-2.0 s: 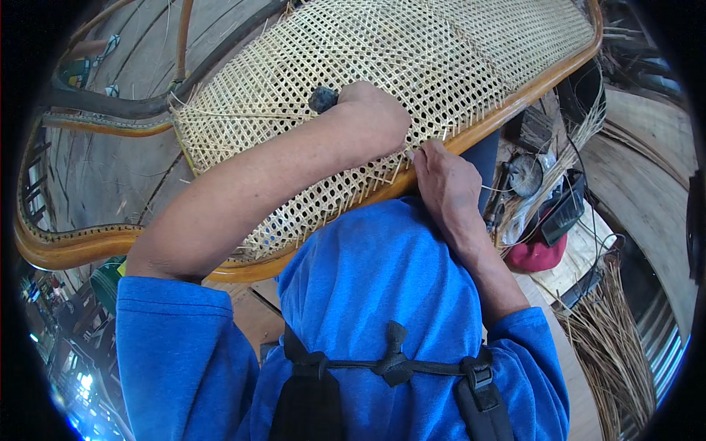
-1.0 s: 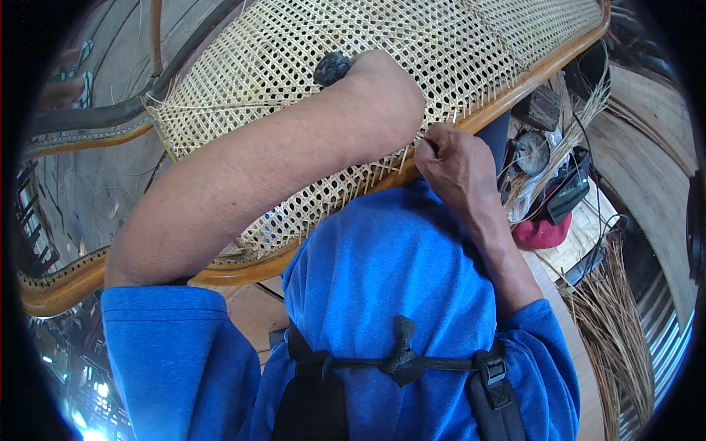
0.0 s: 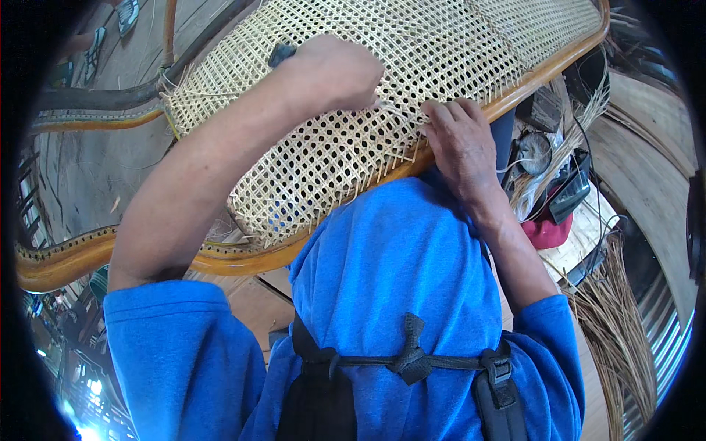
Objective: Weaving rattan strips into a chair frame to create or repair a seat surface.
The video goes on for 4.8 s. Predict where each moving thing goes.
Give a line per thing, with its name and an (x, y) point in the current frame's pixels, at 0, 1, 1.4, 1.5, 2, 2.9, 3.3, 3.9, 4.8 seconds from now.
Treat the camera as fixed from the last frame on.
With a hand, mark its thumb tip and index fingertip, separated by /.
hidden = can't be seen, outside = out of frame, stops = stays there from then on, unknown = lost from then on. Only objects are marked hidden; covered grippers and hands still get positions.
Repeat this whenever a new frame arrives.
weaving knife with black wrapped handle: (289, 57) (336, 56) (311, 64) (315, 64) (304, 69) (360, 63) (335, 50) (332, 47) (364, 97)
long thin rattan strip: (505, 169) (498, 195) (495, 204) (495, 199) (499, 212) (490, 218) (490, 218) (487, 214) (412, 180)
left hand: (379, 105)/(354, 92) (375, 103)/(373, 101) (378, 109)/(366, 99) (381, 110)/(366, 97) (367, 98)/(359, 98) (378, 122)/(381, 109) (379, 97)/(375, 94) (375, 98)/(372, 96) (383, 93)/(363, 106)
right hand: (428, 127)/(427, 116) (416, 134)/(423, 140) (406, 121)/(418, 131) (402, 118)/(415, 127) (409, 128)/(418, 134) (403, 136)/(409, 141) (405, 134)/(412, 140) (403, 127)/(409, 135) (426, 200)/(427, 190)

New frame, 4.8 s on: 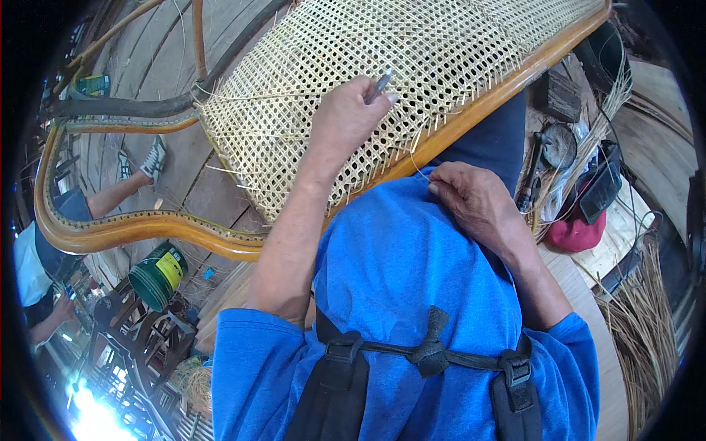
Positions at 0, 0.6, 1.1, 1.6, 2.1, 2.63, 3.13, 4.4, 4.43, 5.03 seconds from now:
weaving knife with black wrapped handle: (372, 96) (358, 93) (366, 124) (348, 114) (349, 118) (306, 116) (188, 143) (384, 94) (383, 95) (242, 104)
long thin rattan strip: (420, 171) (477, 138) (449, 128) (443, 125) (416, 111) (399, 108) (389, 107) (455, 136) (459, 137) (439, 132)
left hand: (388, 91)/(373, 105) (373, 92)/(361, 108) (374, 69)/(388, 84) (337, 68)/(347, 86) (336, 71)/(342, 89) (288, 84)/(288, 96) (194, 99)/(196, 99) (381, 112)/(363, 116) (381, 113)/(363, 116) (251, 112)/(232, 118)
right hand: (433, 190)/(437, 181) (516, 155)/(516, 158) (452, 139)/(462, 134) (469, 143)/(476, 141) (458, 131)/(462, 131) (449, 133)/(463, 142) (443, 127)/(450, 132) (494, 145)/(497, 148) (503, 148)/(506, 151) (466, 133)/(475, 140)

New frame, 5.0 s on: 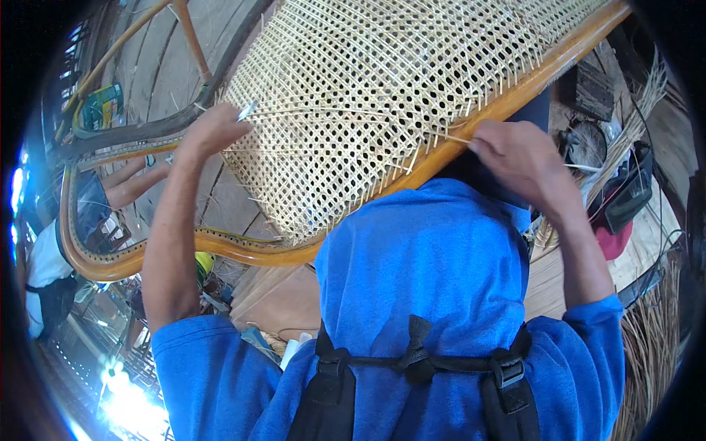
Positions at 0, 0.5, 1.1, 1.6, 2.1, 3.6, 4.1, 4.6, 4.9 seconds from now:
weaving knife with black wrapped handle: (242, 115) (208, 118) (143, 105) (376, 115) (367, 103) (391, 108) (431, 116) (440, 101) (435, 101)
long thin rattan strip: (447, 137) (458, 136) (483, 138) (523, 169) (523, 161) (431, 124) (446, 124) (449, 120) (453, 119)
left hand: (251, 123)/(235, 129) (201, 128)/(199, 127) (143, 110)/(135, 98) (373, 122)/(367, 111) (387, 115)/(361, 124) (422, 114)/(419, 120) (425, 127)/(410, 124) (426, 119)/(404, 114) (427, 125)/(403, 117)
right hand: (475, 142)/(487, 148) (509, 149)/(519, 151) (600, 192)/(601, 198) (619, 258)/(613, 256) (608, 222)/(606, 226) (453, 139)/(445, 128) (462, 102)/(456, 98) (466, 99)/(459, 89) (472, 98)/(471, 88)

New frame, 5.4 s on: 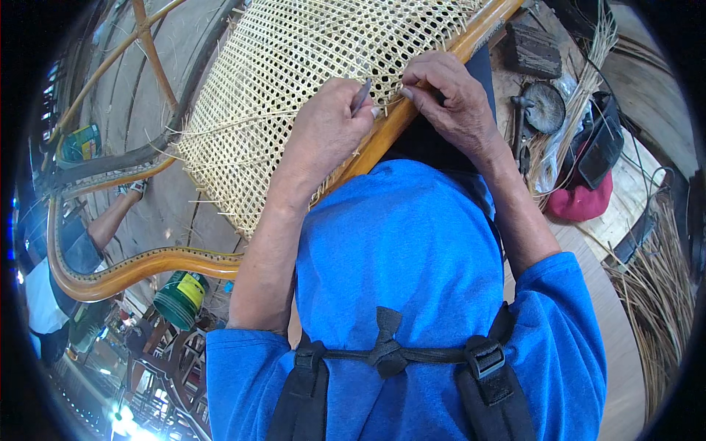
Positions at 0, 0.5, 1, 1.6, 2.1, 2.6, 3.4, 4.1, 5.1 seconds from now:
weaving knife with black wrapped handle: (356, 105) (378, 94) (362, 104) (307, 111) (311, 105) (297, 106) (295, 99) (295, 101) (359, 84)
long thin rattan strip: (392, 100) (388, 105) (379, 111) (354, 109) (358, 110) (342, 115) (335, 112) (339, 112) (380, 107)
pruning shears with black loop handle: (518, 152) hidden hidden hidden hidden hidden hidden hidden (508, 208)
left hand: (371, 112)/(359, 110) (368, 107)/(357, 105) (369, 111)/(364, 107) (313, 119)/(307, 107) (335, 117)/(308, 125) (320, 115)/(293, 126) (310, 113)/(296, 124) (305, 116)/(294, 126) (378, 102)/(345, 105)
right hand: (409, 89)/(412, 78) (403, 98)/(403, 87) (393, 111)/(390, 101) (393, 110)/(388, 95) (396, 115)/(392, 106) (399, 108)/(395, 100) (403, 106)/(394, 97) (396, 113)/(388, 112) (500, 226)/(511, 221)

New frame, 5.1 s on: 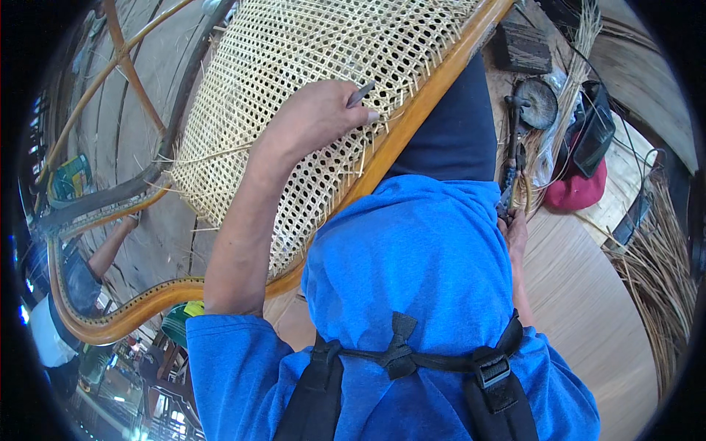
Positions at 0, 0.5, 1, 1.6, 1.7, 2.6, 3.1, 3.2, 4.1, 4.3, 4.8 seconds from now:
weaving knife with black wrapped handle: (353, 99) (363, 103) (372, 98) (373, 99) (372, 99) (358, 118) (363, 120) (367, 120) (359, 123) (365, 129) (358, 124)
long thin rattan strip: (377, 121) (398, 117) (397, 120) (399, 121) (398, 118) (388, 123) (390, 120) (393, 120) hidden hidden hidden
pruning shears with black loop handle: (506, 202) (521, 183) (474, 164) (458, 166) (460, 168) (456, 164) (451, 163) (450, 163) (476, 183) (475, 173) (462, 168)
left hand: (374, 116)/(340, 122) (385, 125)/(352, 120) (383, 125)/(356, 116) (382, 123)/(359, 116) (380, 122)/(356, 116) (375, 131)/(372, 124) (375, 135)/(367, 128) (376, 136)/(370, 126) (376, 137)/(360, 122) (376, 135)/(354, 135) (366, 136)/(355, 138)
right hand: (500, 220)/(510, 214) (509, 194)/(502, 161) (423, 162)/(465, 174) (404, 159)/(452, 188) (408, 160)/(453, 189) (407, 155)/(451, 184) (401, 146)/(442, 176) (403, 144)/(441, 177) (449, 174)/(465, 186) (451, 183)/(468, 147) (451, 148)/(452, 123)

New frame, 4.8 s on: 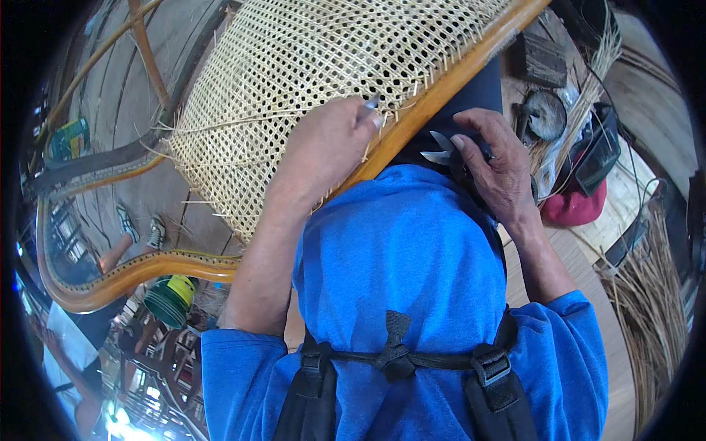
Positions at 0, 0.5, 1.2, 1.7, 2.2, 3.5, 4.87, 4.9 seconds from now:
weaving knife with black wrapped handle: (365, 109) (302, 139) (321, 159) (324, 160) (311, 161) (322, 149) (304, 157) (303, 158)
left hand: (372, 122)/(360, 123) (324, 132)/(328, 137) (329, 165)/(336, 159) (333, 167)/(339, 161) (328, 160)/(333, 163) (332, 156)/(336, 155) (328, 151)/(330, 156) (328, 150)/(330, 157)
right hand: (458, 144)/(461, 119) (390, 117)/(385, 112) (398, 110)/(395, 105) (402, 101)/(404, 93) (388, 106)/(389, 94) (399, 102)/(391, 89) (389, 104)/(383, 90) (390, 103)/(384, 88)

